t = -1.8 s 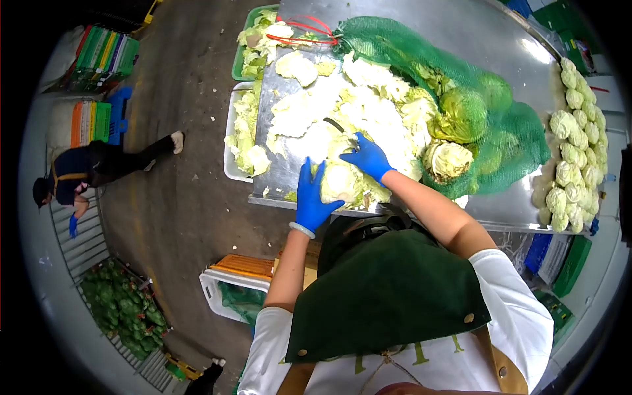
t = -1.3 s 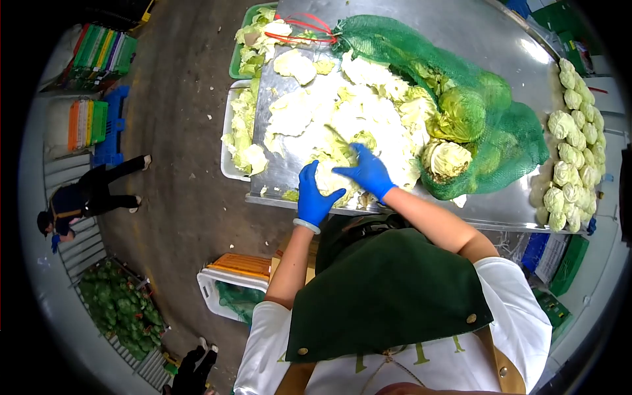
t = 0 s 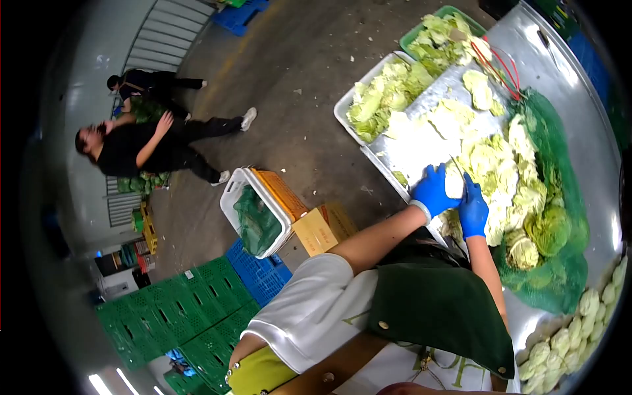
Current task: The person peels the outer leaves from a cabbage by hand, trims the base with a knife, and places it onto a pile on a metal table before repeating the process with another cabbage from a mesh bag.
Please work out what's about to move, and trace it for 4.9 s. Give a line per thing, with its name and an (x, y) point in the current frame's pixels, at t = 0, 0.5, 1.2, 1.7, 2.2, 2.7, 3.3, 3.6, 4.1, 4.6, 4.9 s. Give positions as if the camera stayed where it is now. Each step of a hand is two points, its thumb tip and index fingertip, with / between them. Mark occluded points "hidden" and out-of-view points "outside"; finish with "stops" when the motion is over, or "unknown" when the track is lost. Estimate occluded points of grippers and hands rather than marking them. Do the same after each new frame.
pale cabbage: (452, 182) (446, 193) (443, 180) (453, 194) (465, 179) (469, 178) (470, 172) (472, 172) (458, 197) (450, 185) (450, 183)
knife with wooden handle: (461, 173) (479, 172) (469, 175) (477, 186) (478, 186) (480, 186) (483, 172) (485, 170) (492, 179) (485, 187) (471, 186)
left hand: (459, 202)/(440, 163) (443, 212)/(434, 170) (442, 199)/(432, 163) (442, 213)/(456, 172) (459, 197)/(454, 157) (469, 196)/(460, 154) (474, 191)/(463, 151) (475, 198)/(467, 157) (448, 217)/(448, 178) (449, 208)/(437, 170) (443, 204)/(433, 167)
right hand: (467, 193)/(466, 174) (469, 183)/(477, 181) (455, 187)/(470, 181) (467, 198)/(474, 193) (500, 179)/(508, 172) (483, 204)/(486, 183) (482, 184)/(485, 167) (488, 182)/(490, 167) (481, 178)/(489, 177) (475, 197)/(476, 193) (456, 196)/(470, 181)

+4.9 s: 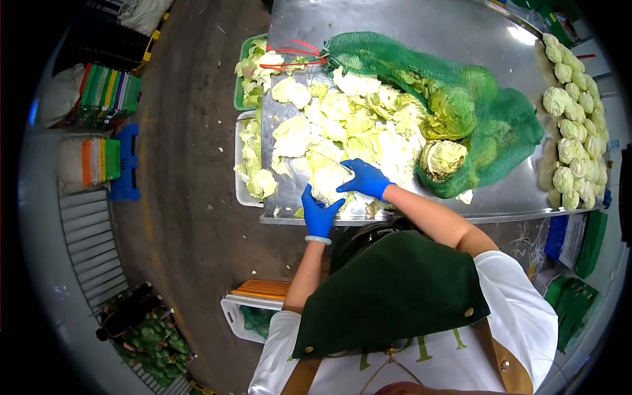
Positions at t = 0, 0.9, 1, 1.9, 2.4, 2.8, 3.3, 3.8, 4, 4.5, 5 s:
pale cabbage: (331, 183) (332, 174) (333, 175) (338, 176) (313, 170) (331, 175) (366, 162) (366, 179) (366, 181) (388, 190) (454, 181)
knife with wooden handle: (347, 168) (343, 157) (344, 158) (402, 135) (381, 157) (358, 148) (391, 169) (387, 171) (388, 180) (410, 187) (461, 172)
left hand: (342, 202)/(310, 185) (340, 187)/(312, 165) (340, 189)/(313, 165) (326, 192)/(312, 163) (289, 176)/(299, 157) (298, 169)/(322, 155) (327, 184)/(323, 174) (356, 184)/(351, 174) (358, 209)/(359, 202) (369, 198)/(367, 180) (419, 192)/(417, 158)
right hand: (341, 188)/(344, 164) (336, 184)/(345, 162) (342, 182)/(346, 164) (378, 153)/(381, 140) (371, 166)/(373, 159) (351, 156)/(350, 146) (382, 153)/(376, 165) (379, 170)/(374, 174) (384, 172)/(373, 183) (402, 192)/(393, 180) (451, 189)/(439, 168)

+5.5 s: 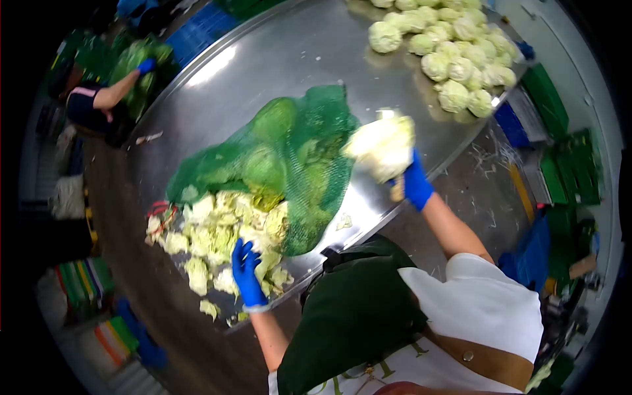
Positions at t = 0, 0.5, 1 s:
pale cabbage: (383, 144) (431, 119) (431, 119)
cabbage with browned leaves: (276, 221) (281, 220) (282, 243)
knife with wooden handle: (398, 180) (422, 146) (276, 219)
left hand: (248, 254)/(239, 240) (273, 214)/(271, 206) (275, 266)/(273, 260)
right hand: (402, 149)/(382, 147) (415, 134)/(409, 127) (290, 227)/(281, 215)

